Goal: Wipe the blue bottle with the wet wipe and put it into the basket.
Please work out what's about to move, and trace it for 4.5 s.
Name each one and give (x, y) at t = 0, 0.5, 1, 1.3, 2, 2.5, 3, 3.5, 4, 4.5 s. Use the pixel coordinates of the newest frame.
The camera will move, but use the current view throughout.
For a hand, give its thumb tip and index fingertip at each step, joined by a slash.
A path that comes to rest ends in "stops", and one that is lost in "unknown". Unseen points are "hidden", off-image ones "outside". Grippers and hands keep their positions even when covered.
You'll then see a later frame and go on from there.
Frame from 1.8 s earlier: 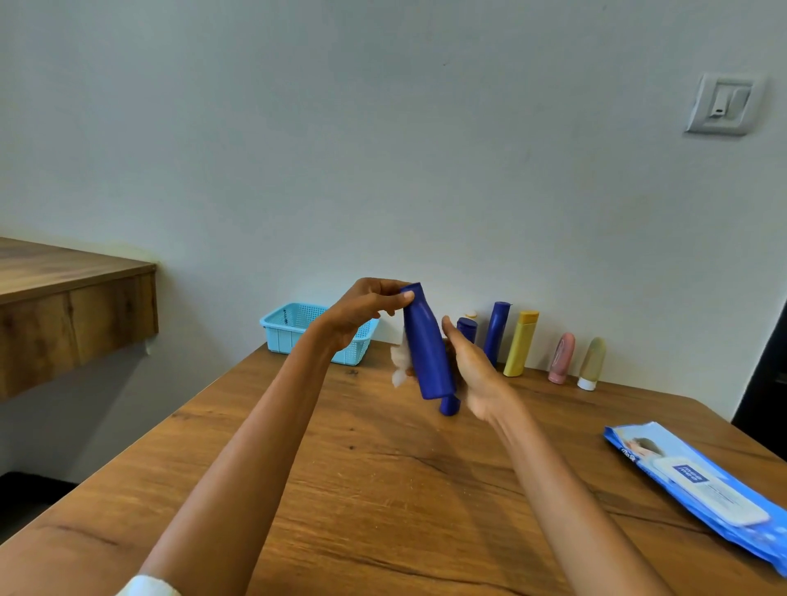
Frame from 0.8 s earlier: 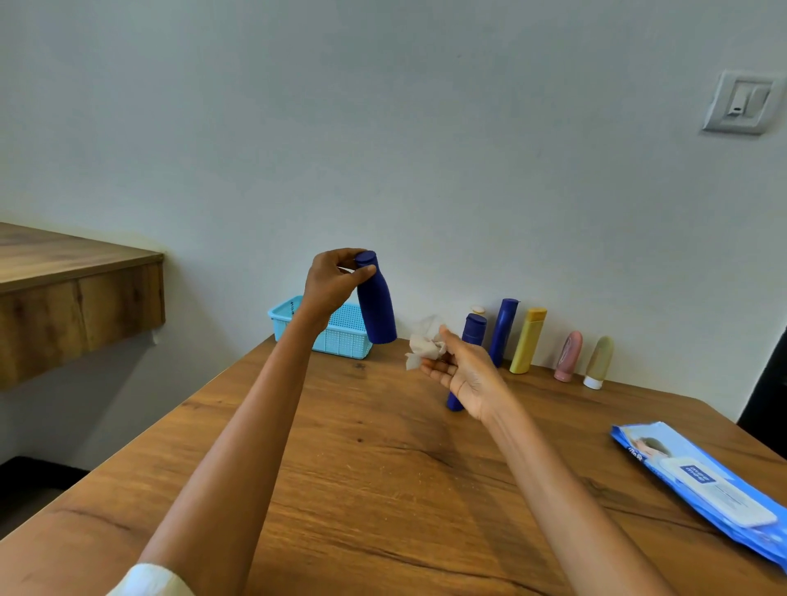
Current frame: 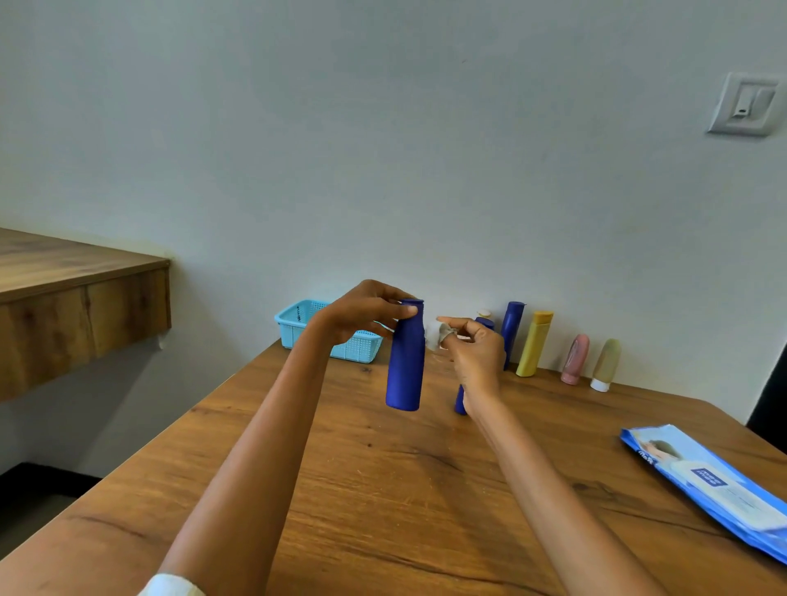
dark blue bottle: (407, 356) (402, 334) (330, 273) (315, 300) stops
dark blue bottle: (469, 375) (469, 375) (469, 375) (469, 375) (469, 375) (469, 375) (483, 370) (478, 337) (469, 327) (472, 326)
white wet wipe: (438, 335) (412, 338) (395, 303) (384, 304) (369, 286) (454, 258) (525, 285) (479, 297) (469, 292) (462, 296)
left hand: (412, 310)/(417, 304) (396, 290)/(395, 289) (322, 245)/(315, 233) (317, 277)/(311, 269) (322, 268)/(315, 258) (444, 317)/(433, 297) (489, 332)/(490, 320) (461, 291)/(467, 285) (453, 276)/(462, 272) (453, 275)/(459, 272)
right hand: (442, 325)/(442, 316) (418, 338)/(421, 322) (396, 301)/(401, 291) (381, 307)/(384, 301) (364, 288)/(366, 285) (450, 257)/(451, 253) (520, 285)/(527, 282) (483, 290)/(477, 287) (479, 282)/(474, 272) (469, 284)/(466, 276)

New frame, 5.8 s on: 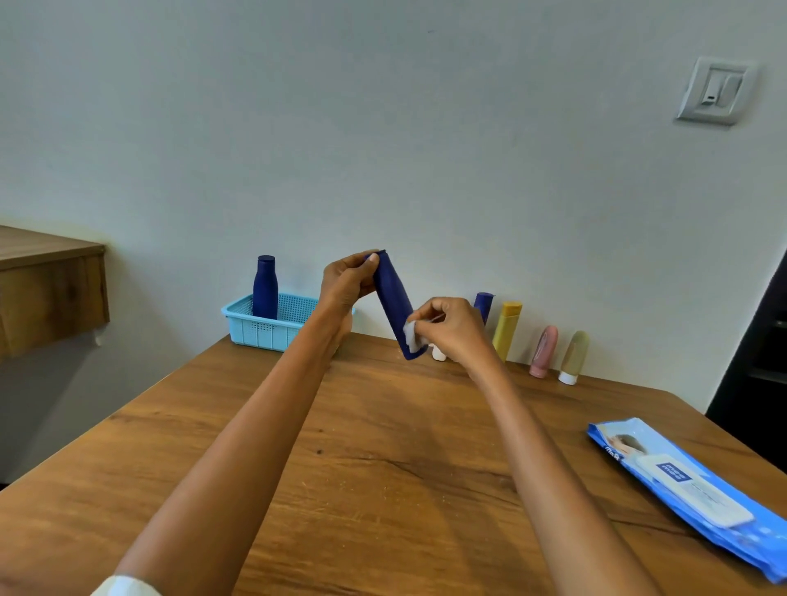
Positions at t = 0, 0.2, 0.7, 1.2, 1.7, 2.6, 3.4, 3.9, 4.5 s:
dark blue bottle: (396, 305) (407, 311) (397, 312) (434, 345) (418, 331) (430, 343) (400, 317) (420, 346) (427, 360)
white wet wipe: (412, 335) (434, 332) (418, 352) (429, 308) (418, 317) (415, 303) (430, 347) (416, 320) (443, 340)
left hand: (376, 259)/(381, 254) (385, 261)/(391, 258) (380, 268)/(383, 264) (422, 287)/(427, 288) (402, 276)/(401, 279) (418, 286)/(429, 284) (380, 270)/(383, 268) (409, 291)/(405, 293) (434, 302)/(432, 301)
right hand: (410, 329)/(406, 324) (436, 318)/(429, 316) (415, 345)/(412, 338) (434, 292)/(433, 289) (401, 320)/(405, 311) (428, 290)/(425, 286) (428, 331)/(427, 339) (425, 304)/(424, 309) (450, 329)/(445, 324)

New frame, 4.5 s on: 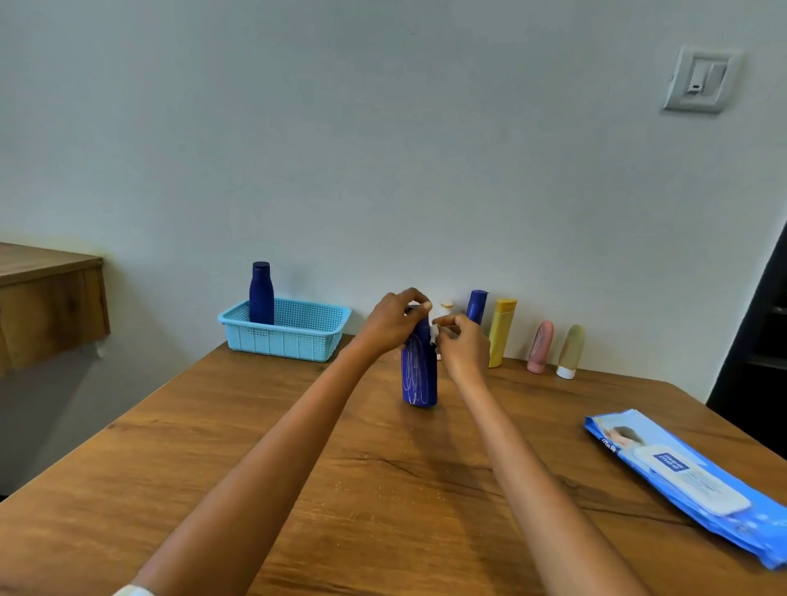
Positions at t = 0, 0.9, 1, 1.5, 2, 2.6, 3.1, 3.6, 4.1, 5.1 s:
dark blue bottle: (419, 359) (417, 366) (416, 367) (411, 363) (412, 364) (413, 362) (401, 360) (388, 360) (388, 359) (398, 350)
white wet wipe: (437, 338) (431, 318) (421, 319) (407, 336) (409, 336) (413, 343) (415, 359) (402, 334) (400, 342) (403, 372)
left hand: (426, 301)/(424, 300) (412, 317)/(410, 309) (411, 316)/(409, 309) (404, 313)/(398, 309) (406, 315)/(402, 309) (407, 312)/(398, 310) (413, 307)/(402, 307) (392, 313)/(401, 301) (388, 313)/(392, 301) (393, 314)/(377, 313)
right hand: (443, 327)/(438, 322) (426, 313)/(431, 302) (420, 307)/(426, 297) (405, 323)/(410, 321) (407, 322)/(415, 316) (413, 330)/(417, 325) (416, 340)/(415, 341) (409, 321)/(411, 314) (405, 329)/(412, 318) (401, 365)/(405, 361)

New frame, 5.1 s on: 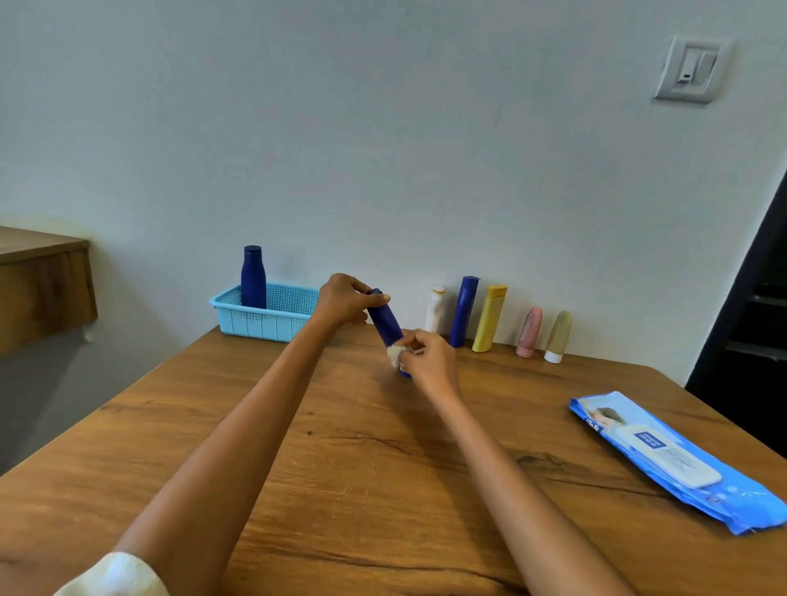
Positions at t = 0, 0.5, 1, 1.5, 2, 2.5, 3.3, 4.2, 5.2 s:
dark blue bottle: (391, 333) (401, 356) (393, 348) (398, 344) (394, 342) (396, 345) (406, 350) (399, 340) (387, 344)
white wet wipe: (396, 355) (395, 322) (410, 343) (427, 375) (422, 378) (410, 350) (406, 307) (408, 319) (401, 317)
left hand: (386, 297)/(371, 297) (380, 313)/(384, 306) (375, 306)/(377, 296) (389, 300)/(380, 298) (382, 300)/(375, 296) (377, 304)/(380, 291) (388, 304)/(401, 293) (405, 300)/(393, 294) (391, 294)/(388, 289)
right hand: (394, 348)/(398, 344) (403, 320)/(400, 309) (415, 330)/(407, 325) (419, 349)/(417, 345) (418, 361)/(417, 355) (412, 333)/(406, 328) (414, 307)/(409, 287) (409, 298)/(415, 294) (403, 303)/(409, 301)

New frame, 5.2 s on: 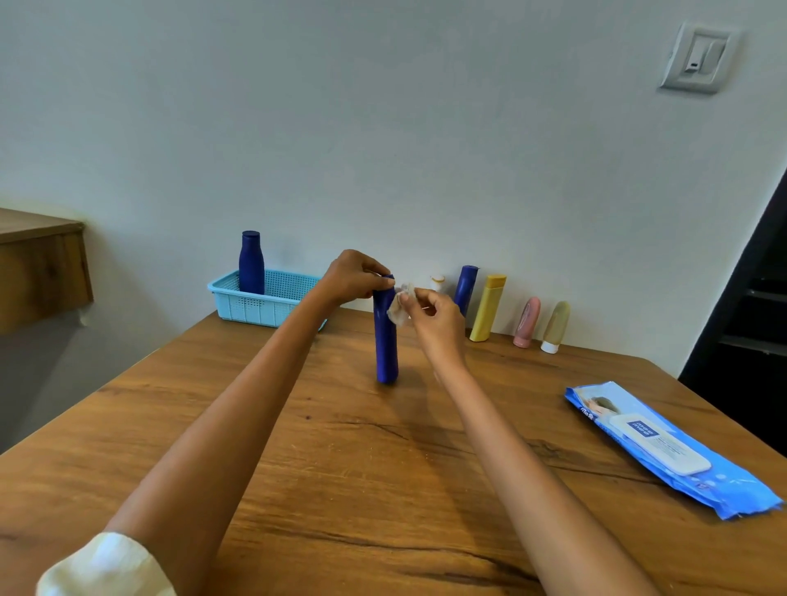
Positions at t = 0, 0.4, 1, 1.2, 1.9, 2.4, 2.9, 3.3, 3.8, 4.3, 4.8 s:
dark blue bottle: (386, 332) (401, 318) (416, 308) (421, 306) (418, 312) (403, 301) (414, 315) (388, 298) (388, 299) (385, 313) (424, 321)
white wet wipe: (401, 305) (425, 342) (434, 358) (439, 355) (437, 309) (438, 334) (429, 292) (400, 327) (398, 307) (427, 300) (437, 287)
left hand: (391, 281)/(388, 277) (390, 272)/(391, 261) (410, 261)/(412, 240) (416, 259)/(417, 238) (418, 279)/(412, 254) (401, 265)/(390, 244) (416, 273)/(402, 259) (384, 260)/(370, 251) (390, 262)/(379, 252) (384, 275)/(378, 261) (423, 278)/(430, 259)
right hand: (403, 291)/(409, 288) (424, 339)/(420, 337) (430, 319)/(421, 345) (433, 322)/(429, 341) (439, 302)/(428, 310) (439, 328)/(436, 318) (425, 292)/(420, 273) (409, 327)/(403, 321) (394, 320)/(402, 316) (430, 296)/(434, 277) (438, 282)/(432, 296)

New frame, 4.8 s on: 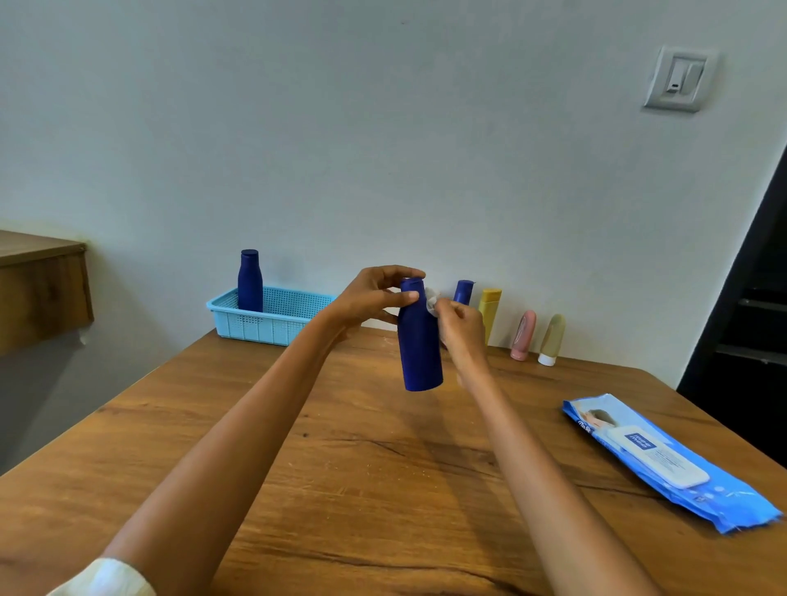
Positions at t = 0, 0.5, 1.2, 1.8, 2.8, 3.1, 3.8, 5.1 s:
dark blue bottle: (419, 337) (394, 323) (405, 352) (402, 350) (399, 312) (420, 327) (358, 313) (282, 268)
white wet wipe: (432, 302) (424, 367) (425, 299) (423, 293) (433, 376) (425, 290) (398, 360) (316, 273)
left hand: (417, 294)/(423, 275) (394, 286)/(395, 260) (430, 321)/(428, 316) (430, 316)/(425, 304) (398, 271)/(391, 260) (419, 282)/(394, 279) (361, 259)/(333, 267) (291, 231)/(282, 231)
right hand: (432, 297)/(427, 311) (420, 334)/(411, 344) (424, 303)/(429, 290) (427, 299)/(427, 289) (427, 337)/(420, 341) (429, 292)/(426, 281) (399, 350)/(391, 342) (325, 270)/(334, 265)

